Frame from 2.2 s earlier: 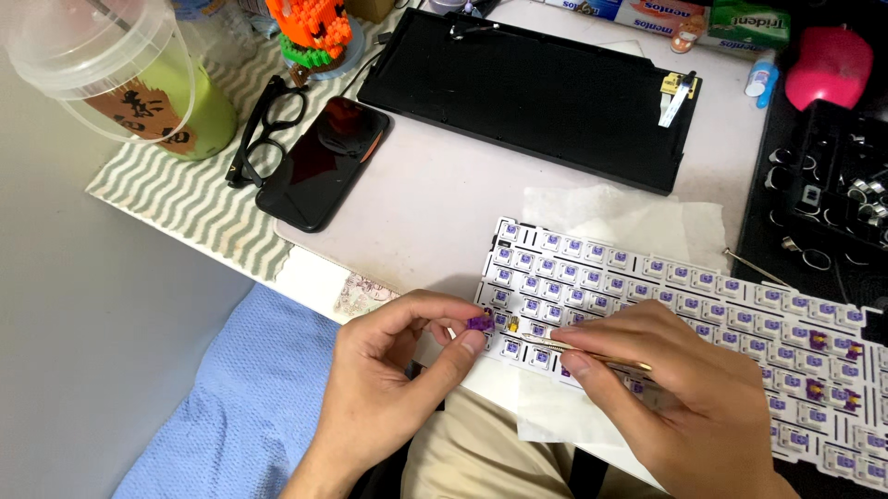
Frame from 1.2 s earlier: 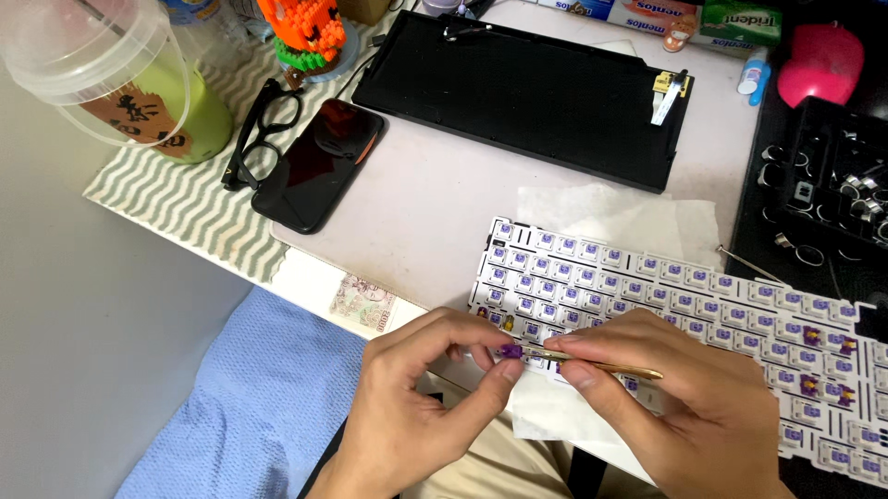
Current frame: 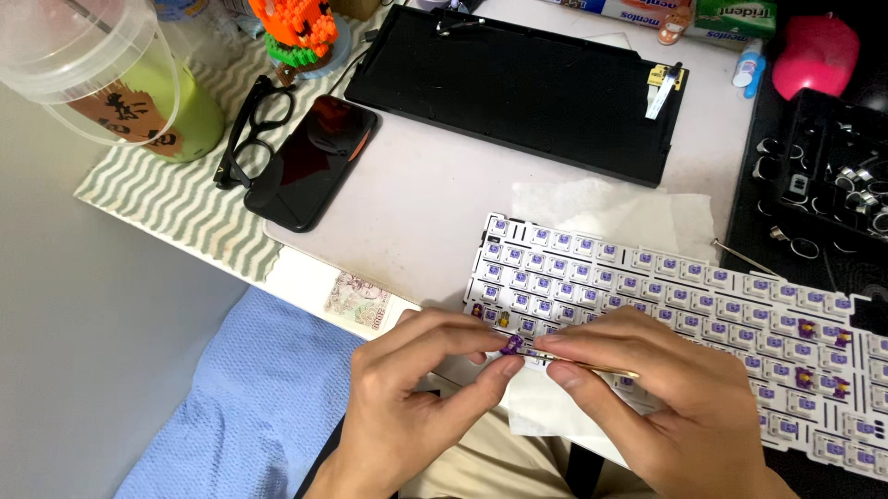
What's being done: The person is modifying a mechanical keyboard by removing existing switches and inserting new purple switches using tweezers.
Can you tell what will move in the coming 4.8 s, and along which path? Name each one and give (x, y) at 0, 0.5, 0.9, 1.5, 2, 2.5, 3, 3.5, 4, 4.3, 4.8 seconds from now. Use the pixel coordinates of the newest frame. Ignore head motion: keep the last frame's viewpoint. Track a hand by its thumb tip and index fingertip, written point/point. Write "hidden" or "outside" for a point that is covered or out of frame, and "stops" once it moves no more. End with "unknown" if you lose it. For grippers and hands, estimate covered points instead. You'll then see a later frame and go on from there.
gold metal tweezers: (572, 362) (571, 347) (571, 339) (569, 343) (578, 349) (575, 354) (575, 351) (574, 352) (574, 348) (584, 344) hidden
small purple switch housing: (512, 344) (491, 335) (483, 332) (481, 333) (481, 334) (462, 321) hidden hidden hidden hidden (424, 290)
left hand: (515, 362)/(503, 348) (498, 347)/(479, 357) (498, 347)/(484, 318) (494, 342)/(489, 327) (495, 342)/(490, 328) (469, 333)/(464, 319) (474, 358)/(476, 341) (470, 354)/(474, 335) (467, 344)/(469, 328) (467, 348)/(471, 330) (428, 303)/(433, 286)
right hand: (553, 367)/(543, 344) (558, 358)/(546, 333) (543, 344)/(534, 324) (536, 349)/(529, 325) (542, 346)/(536, 328) (538, 351)/(531, 331) (537, 346)/(530, 330) (538, 351)/(532, 330) (536, 345)/(532, 327) (546, 341)/(538, 324) (520, 318)/(481, 282)

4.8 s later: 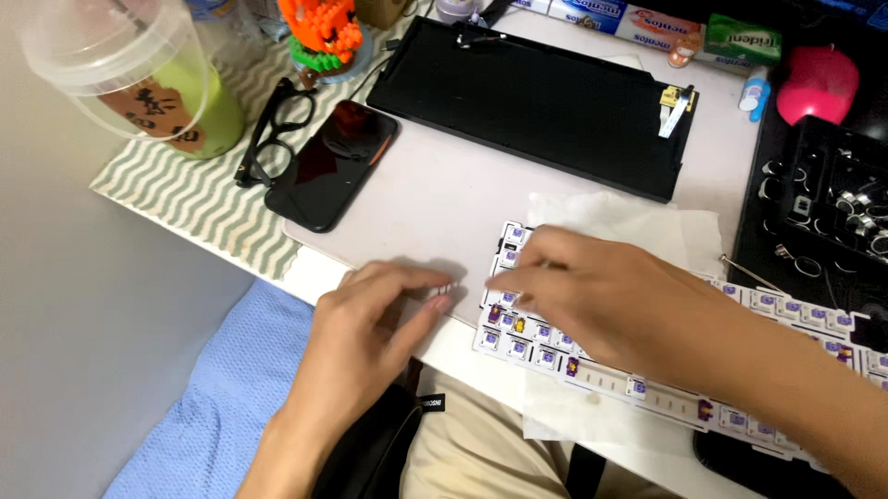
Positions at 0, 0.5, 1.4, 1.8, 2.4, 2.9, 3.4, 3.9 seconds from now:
small purple switch housing: (495, 313) (494, 313) (492, 313) (498, 305) (496, 303) (494, 284) (487, 273) (479, 259)
left hand: (448, 303)/(452, 286) (455, 287)/(460, 267) (489, 325)/(491, 301) (487, 323)/(495, 307) (491, 325)/(495, 312) (477, 308)/(483, 290) (414, 290)/(419, 265) (462, 319)/(450, 317)
right hand: (533, 321)/(495, 286) (524, 303)/(496, 318) (506, 300)/(495, 300) (511, 294)/(493, 297) (510, 293)/(500, 298) (514, 270)/(501, 273) (499, 260)/(483, 267) (669, 302)/(610, 311)

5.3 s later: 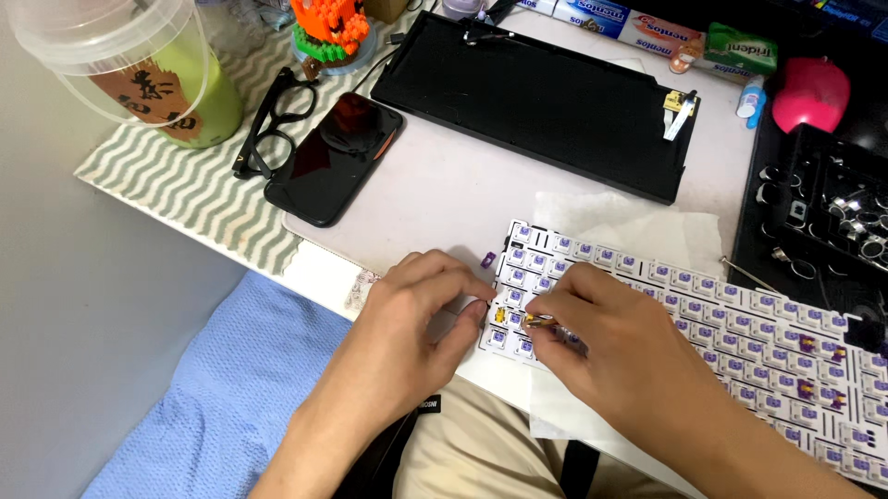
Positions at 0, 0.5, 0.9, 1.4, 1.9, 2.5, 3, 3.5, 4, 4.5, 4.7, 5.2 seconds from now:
gold metal tweezers: (548, 323) (559, 321) (511, 327) (494, 324) (480, 326) (489, 335) (495, 324) (502, 311) (600, 387) (629, 356) (627, 317) (672, 304)
small yellow switch stem: (499, 315) (499, 315) (499, 315) hidden hidden hidden (498, 321) (511, 329) (529, 340) (544, 337) (539, 331) (515, 316)
left hand: (483, 308)/(495, 301) (487, 319)/(496, 308) (458, 302)/(466, 297) (442, 299)/(459, 289) (442, 293)/(458, 289) (437, 291)/(457, 283) (440, 291)/(460, 284) (439, 316)/(469, 310) (523, 342)/(533, 328) (543, 348)/(547, 334) (533, 335)/(538, 325) (503, 310)/(506, 316)
right hand: (535, 335)/(534, 324) (529, 326)/(527, 319) (519, 331)/(496, 317) (503, 321)/(528, 347) (504, 327)/(511, 321) (526, 309)/(499, 330) (518, 328)/(489, 333) (507, 321)/(498, 318) (565, 368)/(579, 372) (561, 354)/(613, 350) (552, 339)/(573, 311) (675, 274)/(588, 314)

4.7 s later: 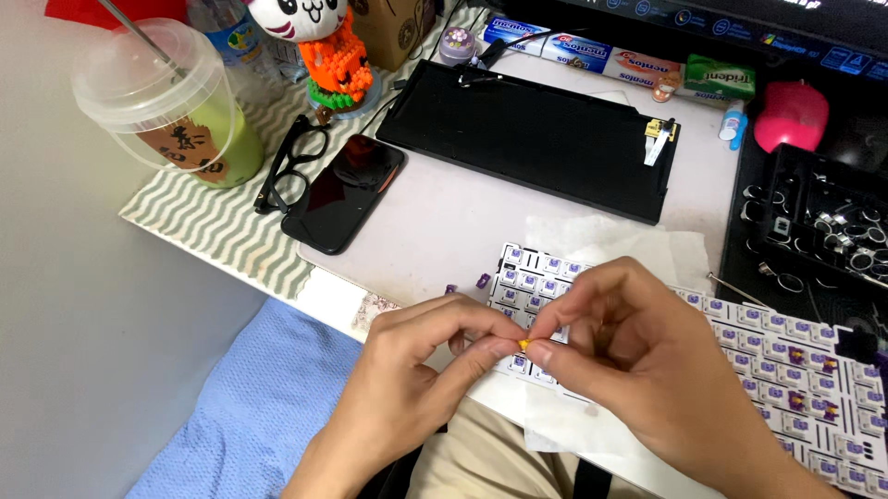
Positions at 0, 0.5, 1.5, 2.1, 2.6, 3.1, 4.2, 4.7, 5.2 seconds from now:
gold metal tweezers: (605, 330) (648, 317) (607, 377) (611, 366) (620, 377) (604, 363) (546, 324) (550, 321) (552, 315)
small yellow switch stem: (523, 344) (502, 331) (510, 344) (524, 334) (528, 342) (521, 345) (492, 336) (494, 333) (492, 328)
left hand: (513, 346)/(518, 337) (489, 325)/(493, 331) (493, 334)/(500, 334) (517, 344)/(531, 324) (523, 357)/(530, 335) (519, 363)/(524, 336) (462, 334)/(470, 319) (467, 335)/(474, 324) (484, 336)/(490, 320)
right hand: (538, 353)/(555, 325) (646, 288)/(574, 329) (559, 372)/(551, 362) (572, 360)/(566, 345) (571, 375)/(567, 359) (577, 366)/(555, 354) (526, 332)/(514, 322) (531, 327)/(518, 319) (534, 322)/(523, 309)

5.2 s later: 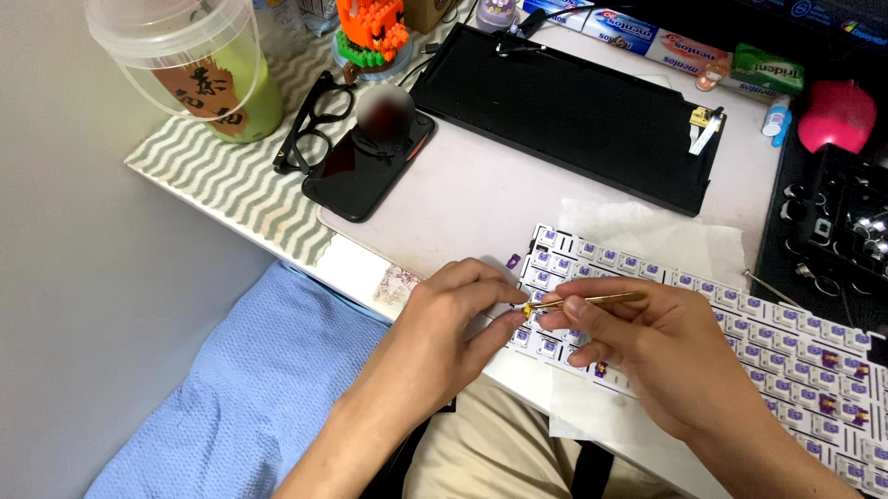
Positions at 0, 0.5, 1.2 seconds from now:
gold metal tweezers: (588, 301) (588, 299) (583, 321)
right hand: (569, 306)/(556, 293) (572, 302)/(562, 295) (559, 326)/(545, 311)

